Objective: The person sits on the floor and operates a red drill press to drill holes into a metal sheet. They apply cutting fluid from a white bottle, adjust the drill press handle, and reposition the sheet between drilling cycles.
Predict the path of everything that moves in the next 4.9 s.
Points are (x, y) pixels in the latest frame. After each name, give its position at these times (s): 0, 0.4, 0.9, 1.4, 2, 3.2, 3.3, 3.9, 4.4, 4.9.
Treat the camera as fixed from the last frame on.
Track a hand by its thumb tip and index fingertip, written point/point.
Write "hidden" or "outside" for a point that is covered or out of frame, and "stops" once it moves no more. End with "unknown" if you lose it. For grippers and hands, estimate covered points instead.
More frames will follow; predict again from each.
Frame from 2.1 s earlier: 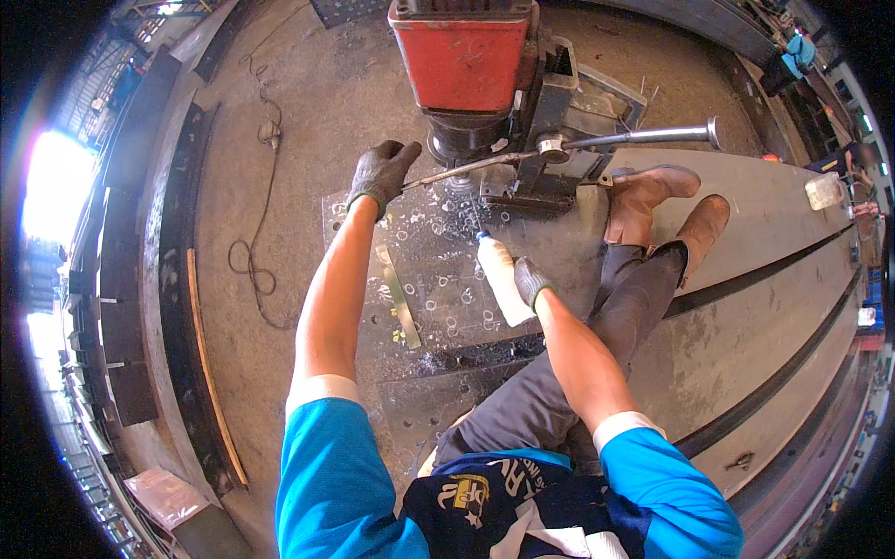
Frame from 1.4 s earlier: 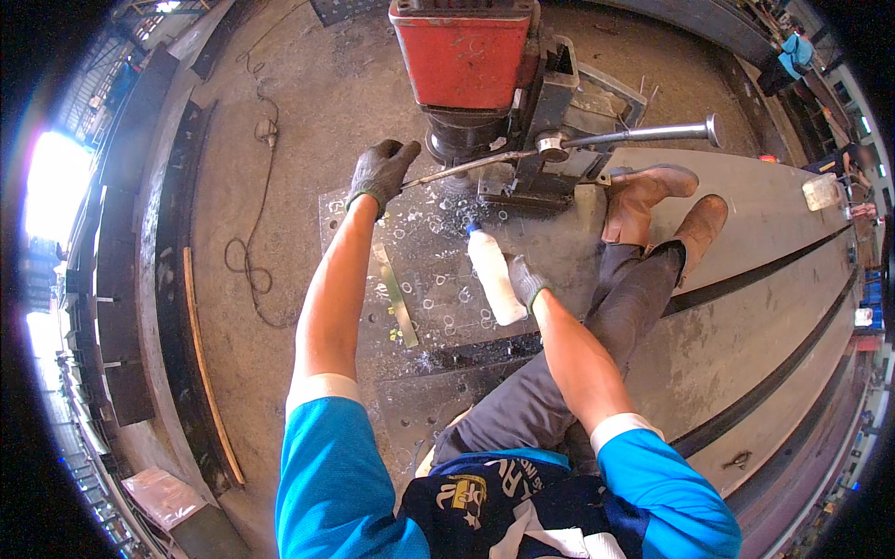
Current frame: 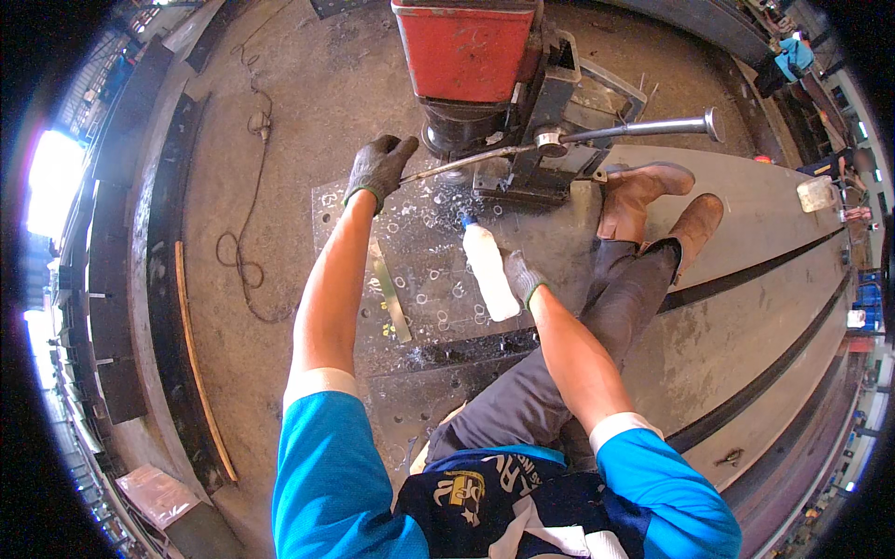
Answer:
white plastic bottle with blue cap: (488, 270) (496, 276) (493, 271) (499, 253) (501, 248) (506, 244) (507, 243) (505, 241) (505, 240) (490, 246)
flat greenish metal strip: (390, 291) (390, 291) (390, 291) (390, 291) (384, 281) (405, 211) (412, 204) (354, 258) (453, 276) (326, 263)
left hand: (415, 141)/(400, 148) (415, 142)/(399, 147) (416, 143)/(401, 149) (396, 133)/(382, 138) (395, 305)/(376, 301) (405, 244)/(402, 244) (411, 232)/(409, 232) (326, 277)/(323, 273) (443, 295)/(441, 289) (342, 281)/(342, 277)
right hand: (500, 245)/(481, 259) (507, 249)/(498, 262) (500, 243)/(478, 253) (524, 230)/(512, 243) (533, 233)/(528, 245) (538, 230)/(533, 238) (537, 230)/(533, 238) (531, 227)/(528, 235) (526, 228)/(523, 234) (509, 234)/(501, 241)

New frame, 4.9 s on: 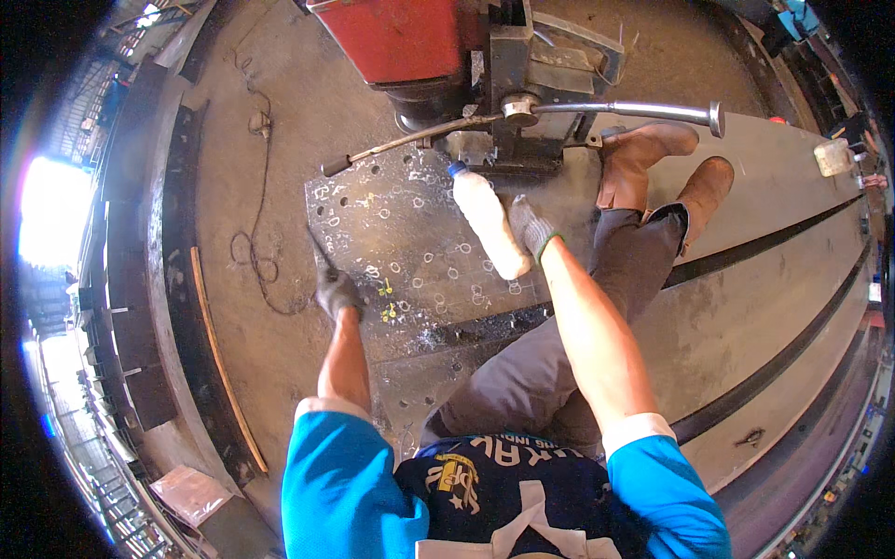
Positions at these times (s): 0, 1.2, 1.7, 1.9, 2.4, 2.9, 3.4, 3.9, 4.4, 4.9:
white plastic bottle with blue cap: (488, 222) (490, 250) (482, 249) (479, 245) (491, 250) (488, 248) (474, 243) (478, 249) (477, 248) (486, 244)
flat greenish metal strip: (323, 254) (442, 295) stops
left hand: (343, 270)/(343, 266) (422, 286)/(397, 272) (366, 165)/(357, 134) (368, 177)/(365, 156) (377, 181)/(373, 158) (377, 183)/(373, 160) (376, 184)/(371, 160) (379, 184)/(374, 162) (380, 185)/(374, 172) (384, 183)/(379, 176)
right hand: (506, 209)/(500, 216) (496, 225)/(494, 236) (492, 224)/(490, 237) (486, 221)/(475, 237) (494, 225)/(490, 241) (489, 225)/(485, 240) (475, 232)/(477, 238) (486, 234)/(485, 235) stops

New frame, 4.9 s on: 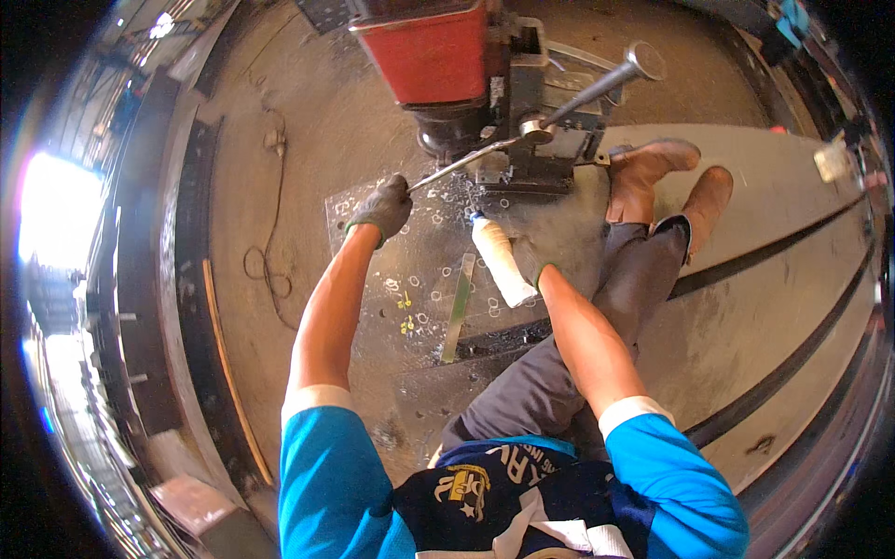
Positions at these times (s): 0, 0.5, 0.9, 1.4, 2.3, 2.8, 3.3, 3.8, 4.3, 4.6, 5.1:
right hand: (497, 246)/(492, 253) (513, 237)/(499, 255) (513, 237)/(501, 254) (499, 245)/(494, 248) (513, 241)/(507, 253) (513, 241)/(507, 254) (515, 240)/(505, 253) (499, 241)/(492, 241) (502, 246)/(496, 251) (511, 245)/(505, 251) (503, 251)/(503, 252)

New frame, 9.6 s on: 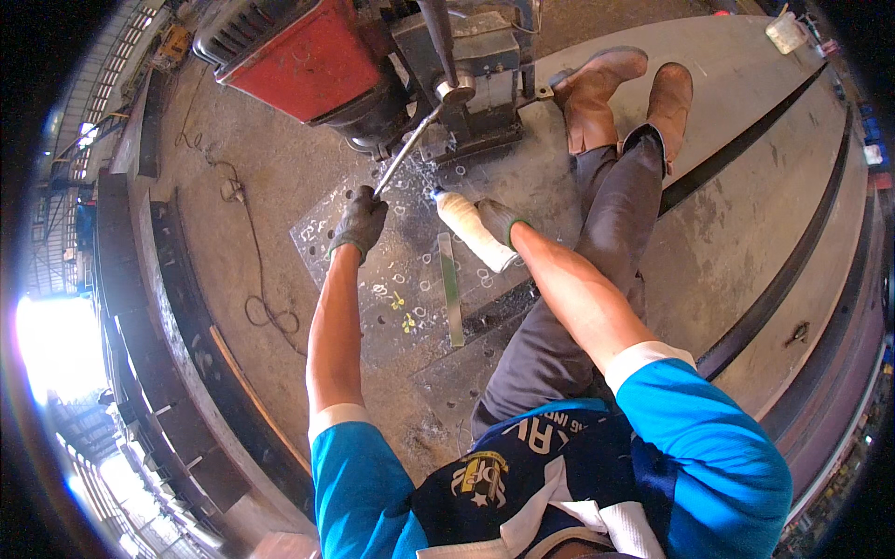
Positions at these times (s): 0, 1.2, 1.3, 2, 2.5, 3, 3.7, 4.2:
drill press metal feed handle: (453, 91) (451, 91) (452, 90) (453, 91) (452, 91) (449, 89) (462, 91) (476, 85)

